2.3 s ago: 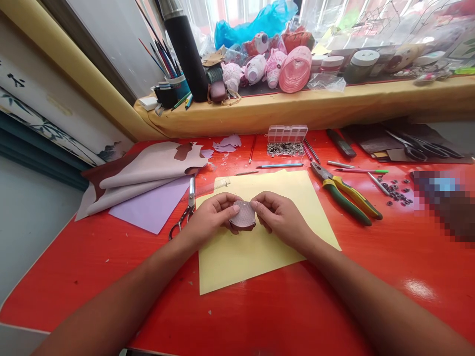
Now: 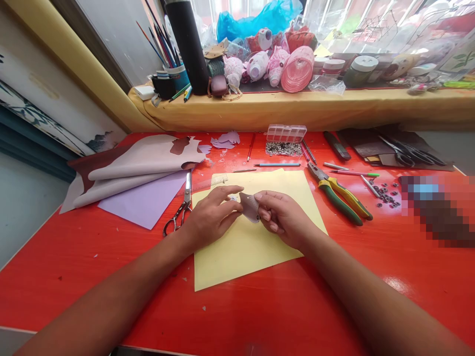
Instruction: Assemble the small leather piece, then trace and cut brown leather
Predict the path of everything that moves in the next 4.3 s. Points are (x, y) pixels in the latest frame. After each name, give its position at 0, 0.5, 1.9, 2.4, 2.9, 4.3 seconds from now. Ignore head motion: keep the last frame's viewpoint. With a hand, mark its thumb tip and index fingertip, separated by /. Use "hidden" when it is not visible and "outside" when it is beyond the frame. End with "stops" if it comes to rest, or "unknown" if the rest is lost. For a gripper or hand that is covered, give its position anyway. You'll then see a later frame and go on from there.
small brown and grey leather piece: (249, 207) (242, 198) (244, 201) (243, 199) (242, 201) (241, 197)
left hand: (238, 211)/(243, 213) (237, 198)/(232, 204) (243, 207)/(239, 201) (244, 206)/(237, 201) (243, 206)/(236, 196) (240, 199)/(235, 201)
right hand: (254, 195)/(260, 205) (255, 192)/(256, 198) (253, 203)/(253, 209) (252, 202)/(249, 204) (253, 204)/(252, 210) (275, 167)/(273, 163)

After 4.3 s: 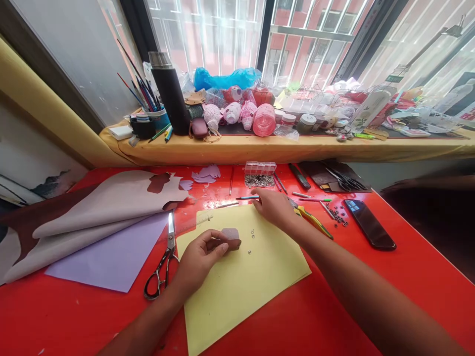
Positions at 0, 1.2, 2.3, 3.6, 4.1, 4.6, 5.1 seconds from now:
blue pen: (252, 198) (255, 238) (270, 250) (261, 270) stops
right hand: (256, 201)/(253, 196) (252, 230)/(254, 228) (257, 248)/(256, 245) (250, 262)/(241, 263) stops

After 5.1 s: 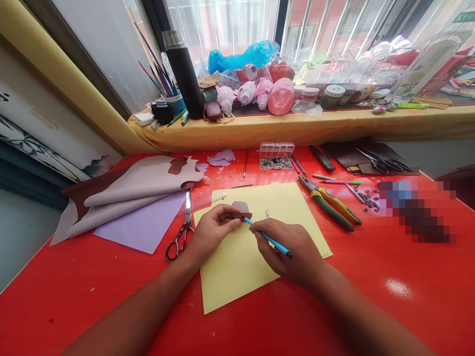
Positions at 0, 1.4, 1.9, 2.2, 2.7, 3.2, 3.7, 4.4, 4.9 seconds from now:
blue pen: (269, 237) (269, 242) (268, 241) (267, 241) (266, 240) (265, 239) (274, 237) (274, 196) (266, 180)
left hand: (243, 219)/(241, 213) (240, 218)/(235, 201) stops
right hand: (260, 234)/(251, 234) (261, 236)/(252, 237) (260, 236)/(251, 237) (259, 236)/(250, 237) (259, 237)/(249, 237) (259, 237)/(249, 236) (263, 233)/(254, 233) (279, 193)/(271, 191) (269, 182)/(268, 182)

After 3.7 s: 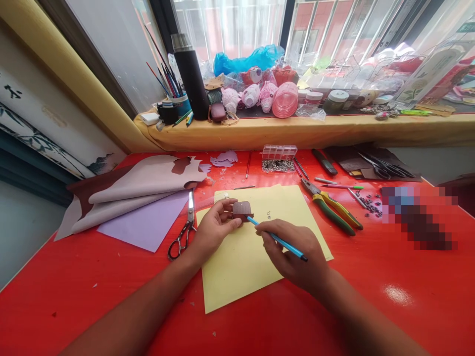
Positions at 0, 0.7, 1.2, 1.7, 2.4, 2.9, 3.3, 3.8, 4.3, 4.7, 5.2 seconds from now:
small brown and grey leather piece: (242, 211) (242, 212) (242, 213) (249, 218) (248, 217) (244, 215) (248, 222) stops
blue pen: (278, 238) (277, 198) (269, 182) (274, 179) stops
small metal rivet: (269, 217) (269, 217) (269, 217) (269, 217) (273, 214) (263, 230) (258, 231) hidden hidden hidden hidden
left hand: (245, 219)/(238, 202) (243, 220)/(238, 202) (243, 219)/(237, 202) (247, 225)/(244, 213) (241, 227)/(244, 219) (241, 225)/(243, 226) (252, 231)/(251, 235) (249, 230)/(249, 234) (248, 231)/(248, 234) (249, 231)/(248, 234) (252, 228)/(251, 229)
right hand: (267, 234)/(258, 234) (281, 195)/(274, 193) (272, 184)/(271, 184) (276, 209)/(272, 210) (275, 215)/(272, 214) (262, 226)/(262, 230) (257, 229)/(257, 233) (272, 224)/(271, 225) (276, 223)/(270, 222) (275, 225)/(274, 227) (263, 224)/(264, 230)

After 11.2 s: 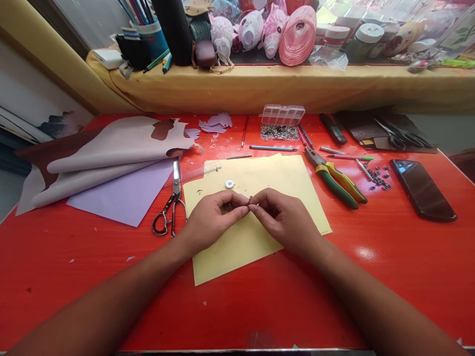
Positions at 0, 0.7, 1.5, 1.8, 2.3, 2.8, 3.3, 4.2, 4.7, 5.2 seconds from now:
left hand: (251, 207)/(249, 207) (246, 210)/(246, 212) (247, 212)/(244, 213) (247, 213)/(244, 214) (248, 210)/(243, 211) (251, 213)/(245, 213) (250, 215)/(244, 216) (249, 214)/(242, 215) (243, 213)/(240, 216) (240, 209)/(240, 212)
right hand: (253, 207)/(253, 209) (253, 212)/(253, 215) (253, 214)/(255, 216) (253, 215)/(254, 216) (250, 211)/(250, 212) (249, 213)/(252, 217) (250, 215)/(253, 219) (251, 217)/(253, 219) (250, 216)/(253, 217) (251, 213)/(253, 213)

